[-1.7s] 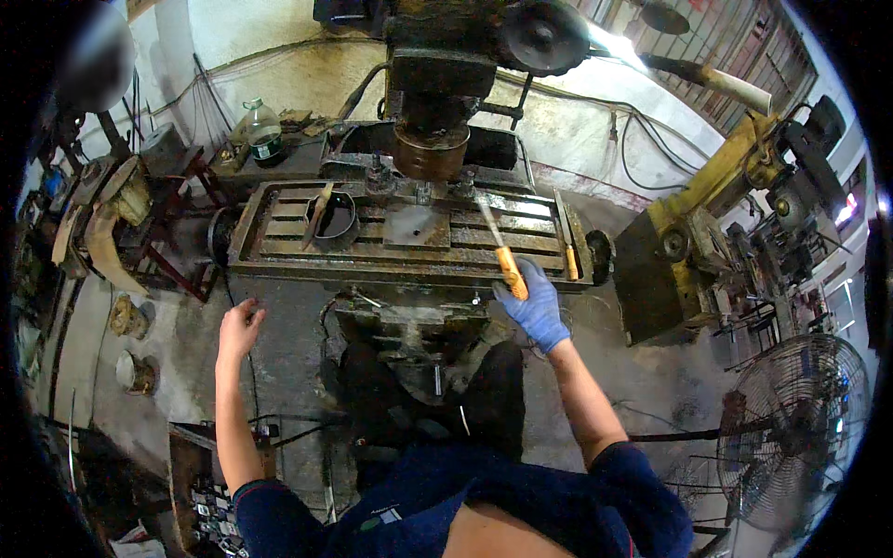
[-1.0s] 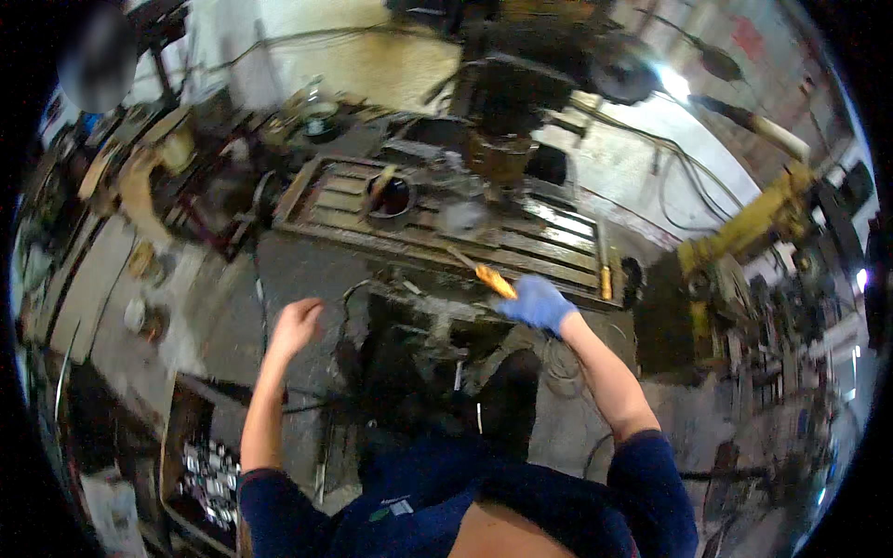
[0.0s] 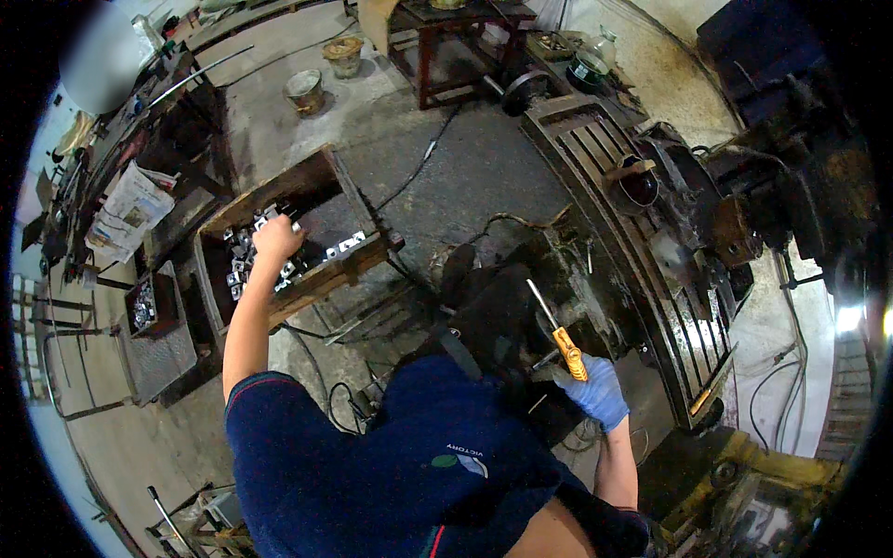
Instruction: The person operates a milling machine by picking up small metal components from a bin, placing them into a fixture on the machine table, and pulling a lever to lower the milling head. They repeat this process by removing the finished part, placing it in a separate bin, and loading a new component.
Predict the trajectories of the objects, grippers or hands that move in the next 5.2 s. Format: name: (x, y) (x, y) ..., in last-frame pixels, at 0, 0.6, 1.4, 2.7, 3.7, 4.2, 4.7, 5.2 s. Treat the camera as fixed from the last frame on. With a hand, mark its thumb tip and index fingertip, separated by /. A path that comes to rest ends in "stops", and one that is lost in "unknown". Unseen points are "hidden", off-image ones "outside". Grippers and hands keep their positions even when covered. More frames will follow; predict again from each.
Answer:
orange air blow gun: (567, 350) (573, 357) (600, 344) (650, 352) stops
small metal component: (294, 227) (307, 197) (570, 256) (685, 245) (681, 240) (683, 243) (695, 249) (695, 249)
left hand: (298, 230)/(284, 226) (299, 197)/(300, 197) (567, 248)/(564, 245) (672, 247)/(678, 245) (676, 244)/(672, 232) (678, 246)/(674, 234) (650, 197)/(661, 180) (607, 171)/(617, 163)
right hand: (554, 376)/(566, 368) (556, 381)/(568, 368) (596, 370)/(604, 372) (699, 404)/(701, 400) unknown

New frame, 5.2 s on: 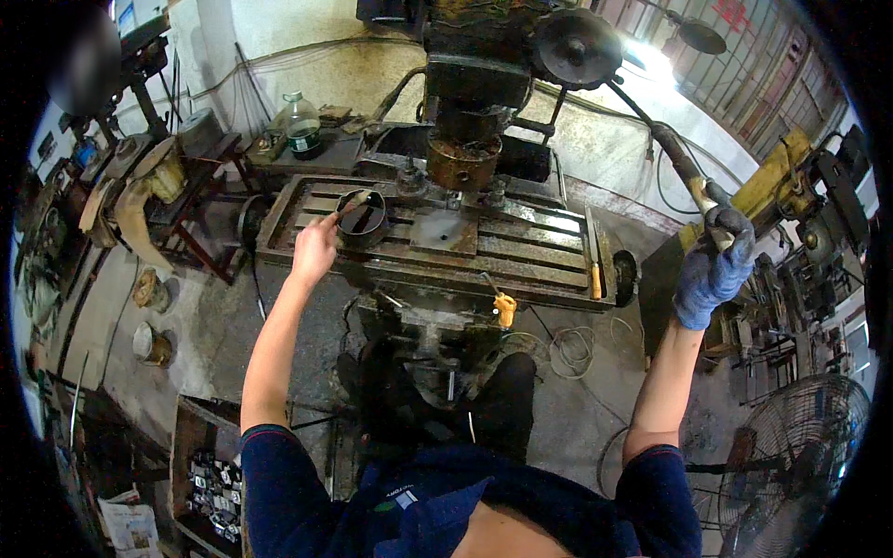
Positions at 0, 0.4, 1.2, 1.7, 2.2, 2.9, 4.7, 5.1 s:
long milling machine feed lever: (675, 152) (675, 152) (674, 149) (673, 149) (663, 166) (650, 167) hidden (722, 86)
wooden-handled oil brush: (345, 209) (345, 222) (323, 237) (413, 208) (434, 207) (348, 201) (353, 213) (353, 213)
left hand: (335, 231)/(337, 216) (329, 236)/(335, 223) (297, 246)/(302, 245) (397, 214)/(398, 212) (424, 212)/(422, 207) (339, 221)/(337, 208) (244, 461)/(242, 458) (191, 432)/(191, 429)
right hand: (747, 233)/(721, 211) (744, 230)/(718, 208) (746, 238)/(720, 213) (749, 239)/(719, 218) (731, 254)/(702, 240) (708, 266)/(679, 251) unknown

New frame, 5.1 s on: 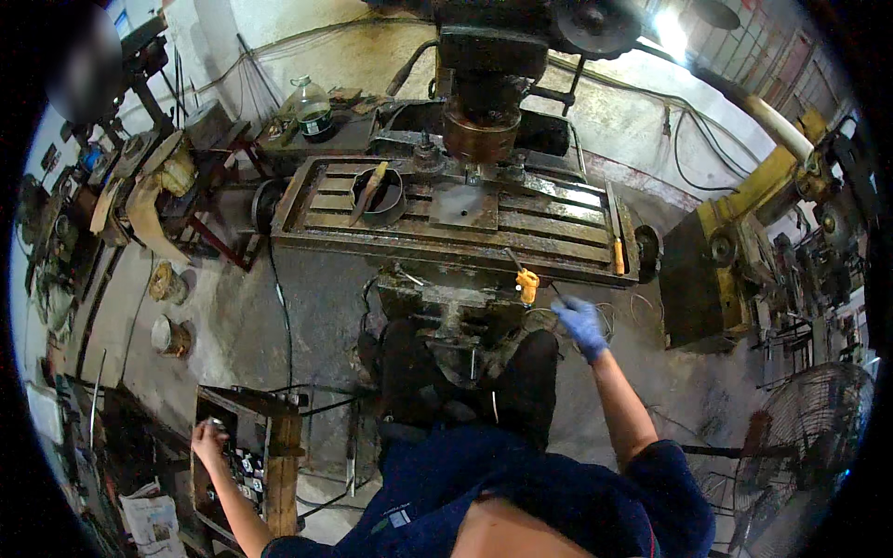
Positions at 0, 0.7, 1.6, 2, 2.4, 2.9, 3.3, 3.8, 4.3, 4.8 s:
orange air blow gun: (526, 283) (535, 257) (470, 339) (510, 253) (522, 277) stops
long milling machine feed lever: (733, 93) (733, 93) (733, 93) (733, 93) (733, 93) (733, 93) (733, 93) (737, 53) (680, 95) (687, 95)
small metal component: (216, 427) (298, 314) (400, 306) (388, 302) (410, 273) (461, 189) (464, 176) stops
left hand: (211, 423)/(212, 420) (286, 309)/(288, 307) (391, 296)/(395, 297) (381, 292)/(384, 294) (408, 264)/(407, 266) (461, 197)/(460, 188) (465, 186)/(457, 177) (462, 184)/(452, 171) (463, 185)/(449, 181) (463, 183)/(448, 180)
right hand: (554, 306)/(554, 302) (526, 283)/(549, 274) (477, 367)/(504, 362) (510, 270)/(516, 266) (522, 295)/(538, 290) (576, 342)/(582, 338) (599, 328)/(604, 322) (812, 110)/(793, 76) (788, 204)/(762, 186) (783, 184)/(758, 162)

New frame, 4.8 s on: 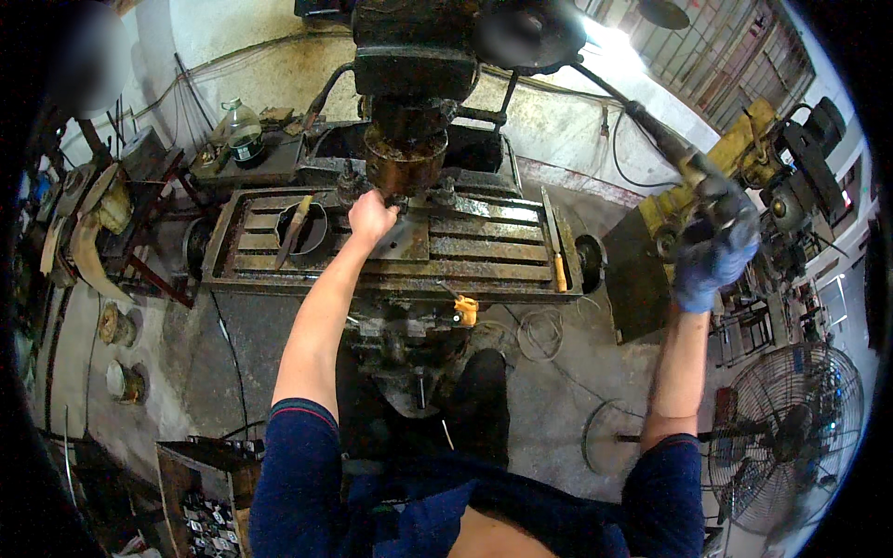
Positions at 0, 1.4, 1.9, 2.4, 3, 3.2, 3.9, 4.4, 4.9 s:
orange air blow gun: (465, 308) (465, 308) (465, 308) (465, 308) (465, 308) (465, 308) (465, 308) (506, 296) (430, 232)
long milling machine feed lever: (659, 134) (634, 180) (620, 172) (618, 166) (643, 138) (653, 127) (690, 104) (727, 82) (727, 82)
small metal component: hidden hidden hidden hidden (183, 478) (146, 433) (219, 349) (235, 371) (253, 362)
left hand: (397, 210)/(381, 207) (220, 360)/(215, 342) (194, 491)/(185, 484) (218, 506)/(216, 504) (181, 477)/(178, 476) (145, 440)/(147, 436) (209, 347)/(212, 348) (220, 364)/(224, 364) (238, 352)/(241, 351)
right hand: (750, 207)/(721, 182) (658, 231)/(662, 220) (659, 225)/(663, 215) (675, 227)/(677, 207) (715, 211)/(709, 189) (721, 178)/(721, 161) (466, 322)/(468, 318) (481, 309)/(503, 289) (434, 258)/(455, 255)

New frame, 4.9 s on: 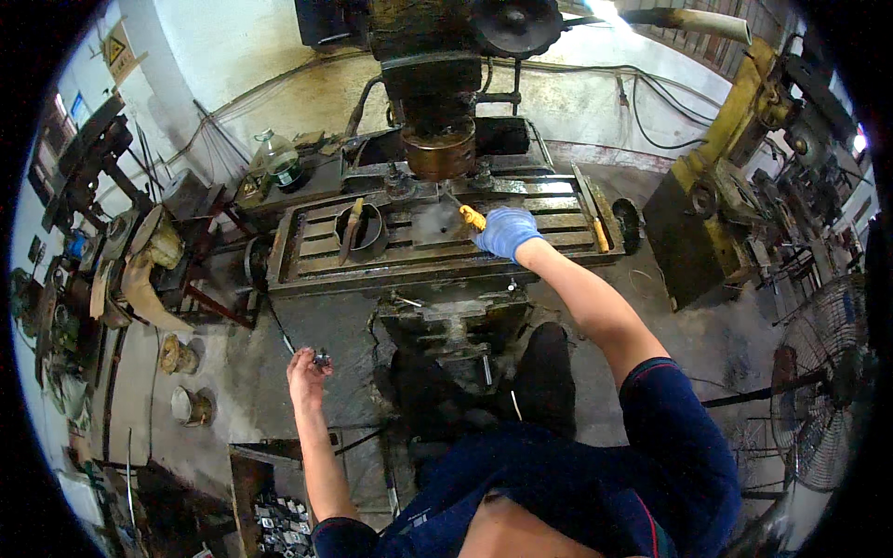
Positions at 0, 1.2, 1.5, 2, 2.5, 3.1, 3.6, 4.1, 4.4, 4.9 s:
orange air blow gun: (470, 215) (491, 344) (492, 344) (495, 339) (511, 266) (516, 283) stops
long milling machine feed lever: (663, 18) (663, 18) (663, 18) (663, 18) (663, 18) (663, 18) (663, 18) (663, 18) (629, 37) (629, 78)
small metal component: (321, 359) (409, 336) (412, 336) (412, 336) (413, 330) (435, 207) (441, 198) (436, 195) (428, 198) (435, 195)
left hand: (307, 351)/(309, 351) (405, 323)/(403, 324) (408, 323)/(404, 322) (408, 325)/(405, 327) (414, 312)/(412, 323) (442, 212)/(429, 212) (441, 209)/(438, 201) (432, 204)/(423, 193) (435, 203)/(424, 197) (437, 202)/(423, 205)
right hand: (478, 238)/(497, 233) (500, 368)/(519, 356) (502, 369)/(523, 355) (504, 360)/(521, 347) (505, 280)/(517, 277) (543, 310)/(552, 305) (565, 318)/(570, 309) (693, 90)/(691, 66) (740, 53)/(729, 37) (719, 130)/(700, 126)

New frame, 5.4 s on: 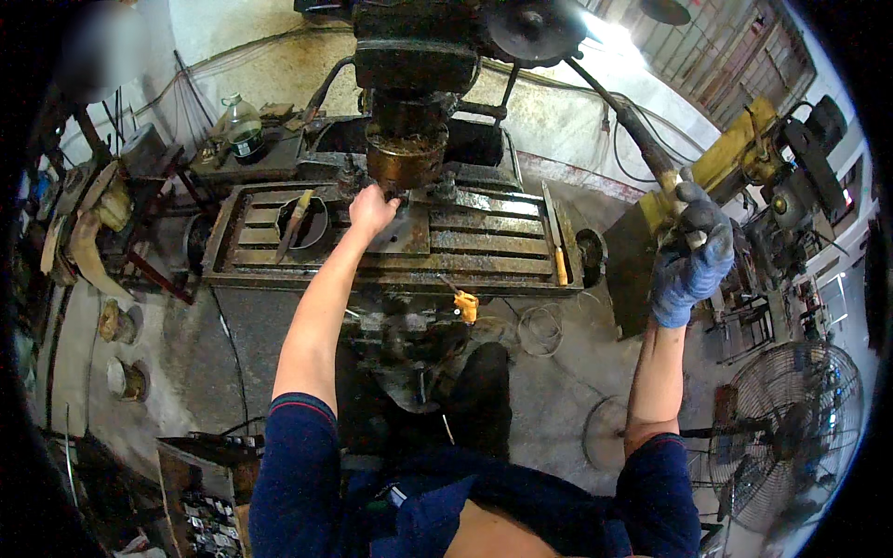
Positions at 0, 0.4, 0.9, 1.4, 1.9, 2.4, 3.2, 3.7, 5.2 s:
orange air blow gun: (466, 304) (466, 304) (466, 304) (466, 304) (466, 304) (466, 304) (466, 304) (437, 289) (410, 342)
long milling machine feed lever: (639, 134) (619, 137) (638, 134) (629, 134) (634, 133) (651, 130) (580, 34) outside hidden
small metal component: hidden hidden hidden hidden hidden (155, 414) (251, 330) hidden (285, 352)
left hand: (396, 203)/(380, 203) (316, 280)/(315, 261) (178, 475)/(170, 468) (185, 503)/(181, 511) (209, 493)/(192, 482) (146, 417)/(148, 407) (232, 321)/(238, 315) (278, 333)/(277, 335) (272, 341)/(277, 339)
right hand: (719, 234)/(688, 213) (683, 222)/(675, 210) (669, 207)/(676, 204) (655, 211)/(664, 201) (677, 220)/(676, 209) (731, 204)/(709, 184) (528, 302)/(532, 303) (429, 311)/(439, 311) (418, 376)/(435, 361)

